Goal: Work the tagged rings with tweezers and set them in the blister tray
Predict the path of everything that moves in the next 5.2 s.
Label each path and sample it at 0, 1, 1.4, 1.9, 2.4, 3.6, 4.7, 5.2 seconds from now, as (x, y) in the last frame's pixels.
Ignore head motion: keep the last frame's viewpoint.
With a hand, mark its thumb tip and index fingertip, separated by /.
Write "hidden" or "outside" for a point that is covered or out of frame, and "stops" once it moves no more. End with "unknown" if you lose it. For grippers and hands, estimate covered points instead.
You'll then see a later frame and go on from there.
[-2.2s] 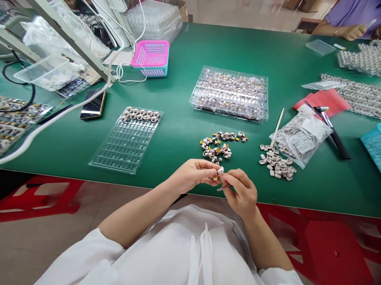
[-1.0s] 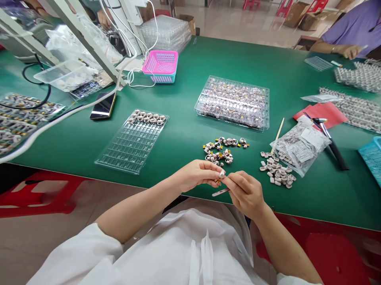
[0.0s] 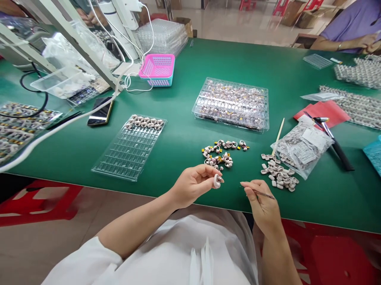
metal tweezers: (260, 192) (257, 204) (257, 199) (249, 189) (258, 203) (252, 192) (254, 194) (251, 191)
right hand: (248, 189)/(241, 184) (240, 200)/(239, 194) (243, 197)/(241, 192) (248, 190)/(244, 187) (245, 201)/(247, 195) (244, 192)/(242, 186) (248, 195)/(245, 190) (247, 189)/(243, 185)

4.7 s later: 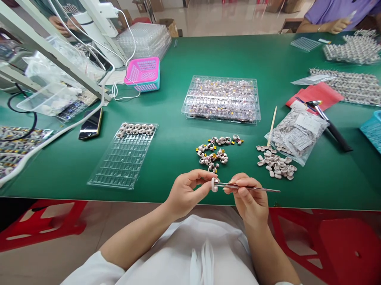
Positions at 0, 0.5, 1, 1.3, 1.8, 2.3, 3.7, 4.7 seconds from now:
right hand: (242, 190)/(238, 185) (241, 184)/(236, 180) (239, 182)/(235, 179) (240, 184)/(236, 181) (242, 190)/(238, 187) (241, 191)/(238, 187) (240, 189)/(236, 185) (238, 193)/(234, 189)

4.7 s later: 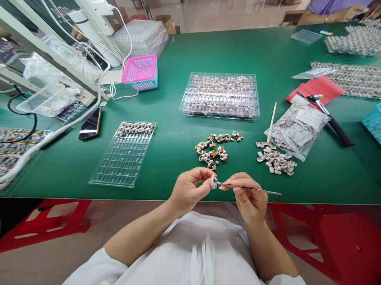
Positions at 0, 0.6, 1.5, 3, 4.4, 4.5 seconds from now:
metal tweezers: (248, 188) (234, 182) (236, 181) (236, 182) (231, 178) (232, 178)
left hand: (217, 181)/(215, 180) (218, 177)/(216, 176) (219, 185)/(223, 178) (218, 186)/(223, 181) (217, 175)/(217, 174) (217, 175)/(217, 173)
right hand: (237, 189)/(233, 185) (218, 184)/(219, 178) (222, 182)/(223, 181) (222, 185)/(225, 186) (217, 179)/(217, 178) (217, 179)/(217, 177)

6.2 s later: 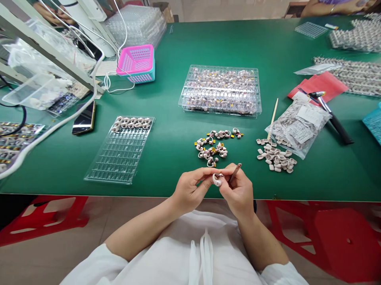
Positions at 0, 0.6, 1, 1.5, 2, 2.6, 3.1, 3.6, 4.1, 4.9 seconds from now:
white ring-shaped part with yellow tag: (217, 180) (215, 184) (214, 183) (216, 182) (213, 185) (216, 175) (213, 168) (215, 167) (210, 172) (212, 180)
metal tweezers: (233, 177) (232, 179) (231, 179) (232, 179) (232, 180) (231, 172) (261, 173) (252, 179) (258, 183) (253, 186)
left hand: (214, 178)/(221, 173) (214, 181)/(222, 179) (214, 182)/(221, 178) (216, 181)/(221, 176) (214, 184)/(221, 180) (218, 173)/(218, 171) (217, 169)/(218, 168) (216, 168)/(218, 168) (213, 171)/(216, 170) (208, 180)/(218, 178)
right hand: (219, 177)/(218, 176) (218, 181)/(221, 180) (217, 180)/(220, 180) (218, 179)/(218, 179) (218, 183)/(221, 182) (217, 174)/(218, 175) (259, 170)/(242, 168) (240, 179)/(236, 175) (244, 179)/(234, 178) (243, 183)/(228, 174)

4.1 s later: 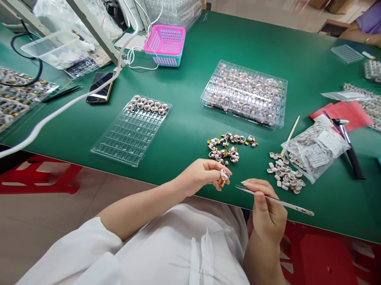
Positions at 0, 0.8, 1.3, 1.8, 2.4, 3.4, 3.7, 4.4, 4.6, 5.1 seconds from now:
white ring-shaped part with yellow tag: (224, 176) (226, 185) (223, 180) (225, 175) (224, 176) (234, 183) (234, 185) (232, 192) (230, 192) (231, 188)
metal tweezers: (274, 199) (271, 203) (277, 200) (245, 182) (242, 184) (246, 183) (248, 184) (251, 194) (250, 196) (248, 190)
left hand: (229, 177)/(230, 176) (221, 184)/(233, 185) (222, 182)/(227, 178) (231, 175)/(229, 172) (224, 176)/(230, 173) (226, 183)/(240, 178) (228, 186)/(239, 181) (230, 191)/(236, 188) (228, 190)/(234, 189) (231, 186)/(232, 186)
right hand: (259, 192)/(248, 188) (260, 197)/(245, 184) (269, 195)/(255, 192) (231, 185)/(227, 179) (230, 183)/(225, 183) (234, 185)/(232, 185) (233, 186)/(234, 185) (234, 193)/(236, 187) (234, 195)/(232, 187) (234, 190)/(233, 185)

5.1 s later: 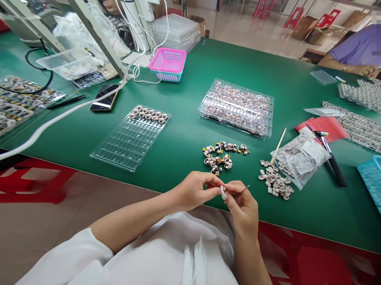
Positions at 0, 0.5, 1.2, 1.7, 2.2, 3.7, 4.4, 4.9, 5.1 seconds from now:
white ring-shaped part with yellow tag: (224, 192) (227, 190) (220, 186) (221, 185) (221, 188) (225, 171) stops
metal tweezers: (239, 193) (242, 188) (270, 197) (263, 209) (258, 205) (287, 192) (261, 180) (261, 182) (264, 189)
small white plastic cap: hidden hidden hidden hidden hidden hidden hidden (261, 182) (253, 186)
left hand: (223, 190)/(224, 190) (226, 190)/(227, 187) (225, 186)/(221, 186) (224, 185)/(222, 184) (225, 188)/(222, 187) (228, 174)/(225, 176) (222, 169)/(221, 169) (222, 170)/(225, 169) (223, 170)/(225, 171)
right hand: (226, 194)/(225, 189) (228, 188)/(228, 187) (273, 197)/(252, 186) (253, 209)/(251, 200) (249, 203)/(246, 197) (283, 194)/(278, 185) (263, 180)/(259, 175) (262, 183)/(258, 178) (256, 189)/(253, 181)

